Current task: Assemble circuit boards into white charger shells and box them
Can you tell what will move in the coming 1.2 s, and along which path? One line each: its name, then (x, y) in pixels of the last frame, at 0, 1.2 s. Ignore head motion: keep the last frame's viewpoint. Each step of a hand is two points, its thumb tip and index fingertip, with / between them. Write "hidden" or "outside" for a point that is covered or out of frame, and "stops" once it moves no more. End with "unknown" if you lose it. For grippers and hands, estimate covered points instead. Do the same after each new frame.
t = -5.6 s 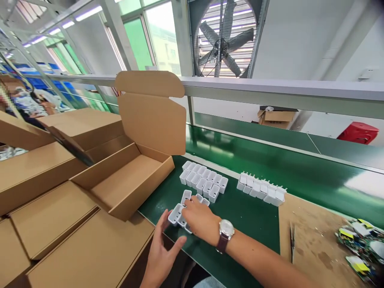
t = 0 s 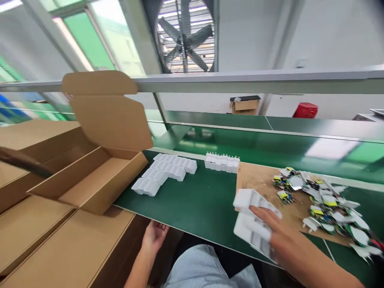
bunch of white charger shells: (257, 224) (163, 189)
left hand: (156, 210)/(160, 212) (150, 195)/(154, 196)
right hand: (271, 240)/(243, 227) (176, 190)/(172, 192)

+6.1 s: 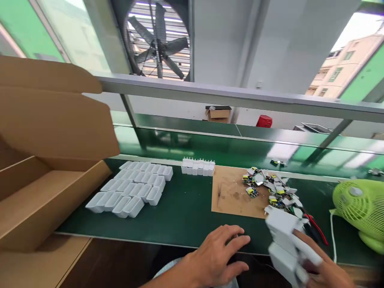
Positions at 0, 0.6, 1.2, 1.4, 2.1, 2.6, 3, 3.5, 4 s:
bunch of white charger shells: (289, 245) (179, 193) (183, 186) (183, 186) (186, 183) (178, 185) (168, 193) (160, 191) (160, 191)
single white charger shell: hidden (186, 205) (187, 204) (187, 204) (187, 204) (187, 204) (187, 204) (176, 211) (141, 206)
left hand: (247, 267)/(249, 239) (166, 206)/(168, 200) (164, 189)/(174, 184) (168, 188)/(173, 188) (174, 179)/(174, 175) (165, 192)/(170, 182) (159, 197)/(161, 199) (163, 225)/(162, 208) (138, 214)/(127, 216)
right hand: (296, 260)/(278, 233) (190, 197)/(179, 199) (190, 187)/(182, 185) (185, 193)/(181, 183) (189, 189)/(186, 173) (176, 193)/(173, 177) (172, 199)/(167, 183) (178, 216)/(170, 213) (154, 220)/(145, 217)

